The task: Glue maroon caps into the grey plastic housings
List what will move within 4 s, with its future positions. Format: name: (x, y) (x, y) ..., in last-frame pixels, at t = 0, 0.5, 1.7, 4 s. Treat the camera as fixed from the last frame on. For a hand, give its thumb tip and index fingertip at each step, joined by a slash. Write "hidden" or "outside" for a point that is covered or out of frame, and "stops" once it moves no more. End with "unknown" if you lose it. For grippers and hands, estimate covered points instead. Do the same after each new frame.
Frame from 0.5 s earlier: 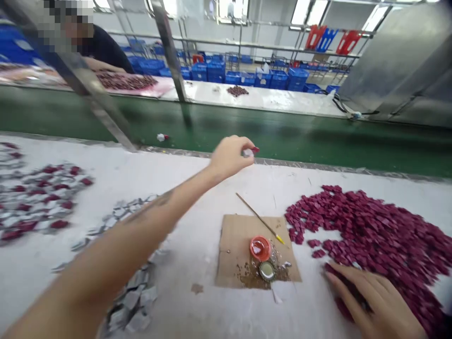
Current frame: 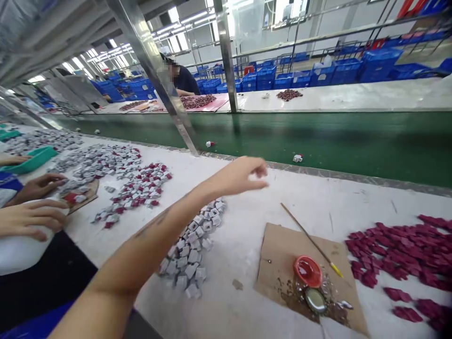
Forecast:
grey plastic housing: hidden (195, 267) outside (281, 169)
maroon cap: hidden hidden outside (285, 169)
left hand: (270, 189)/(266, 181) (224, 264)/(233, 262) outside (210, 274)/(216, 275)

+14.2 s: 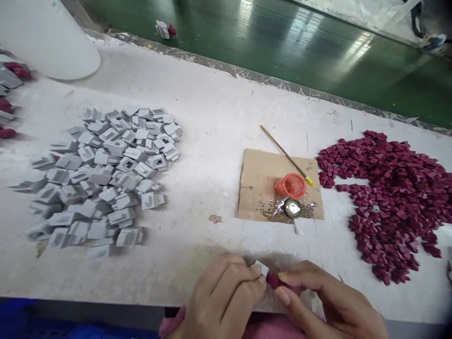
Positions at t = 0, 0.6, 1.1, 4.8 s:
grey plastic housing: (261, 270) (262, 270) (261, 265) outside
maroon cap: (274, 281) (273, 274) (271, 265) (241, 10)
left hand: (258, 281)/(266, 292) (255, 265)/(260, 279) (258, 268)/(262, 278) (254, 298)/(237, 285)
right hand: (278, 292)/(278, 285) (289, 293)/(278, 286) (296, 303)/(271, 277) (315, 216)/(300, 212)

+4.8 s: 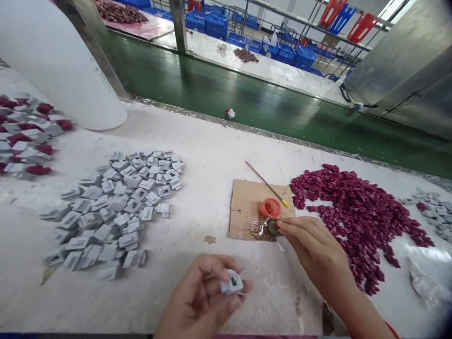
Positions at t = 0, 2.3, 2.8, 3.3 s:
grey plastic housing: (232, 282) hidden (143, 85) (143, 85)
maroon cap: (278, 225) hidden (249, 116) (249, 116)
left hand: (241, 295)/(229, 292) (256, 118)/(253, 111) (170, 216)/(177, 213) (254, 289)/(256, 264)

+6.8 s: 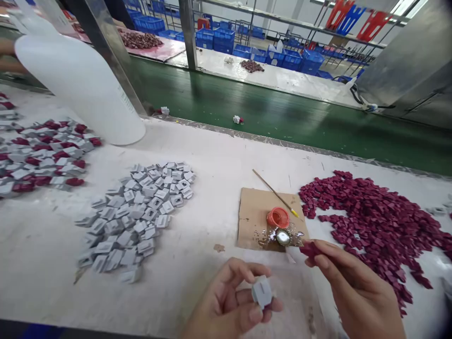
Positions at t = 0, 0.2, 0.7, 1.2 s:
grey plastic housing: (262, 292) (258, 290) (259, 297) (260, 305)
maroon cap: (310, 250) (317, 250) (286, 237) (287, 237)
left hand: (261, 318)/(252, 290) (264, 314)/(247, 303) unknown
right hand: (315, 258)/(313, 245) (320, 256)/(323, 242) (294, 243)/(287, 236) (295, 244)/(291, 240)

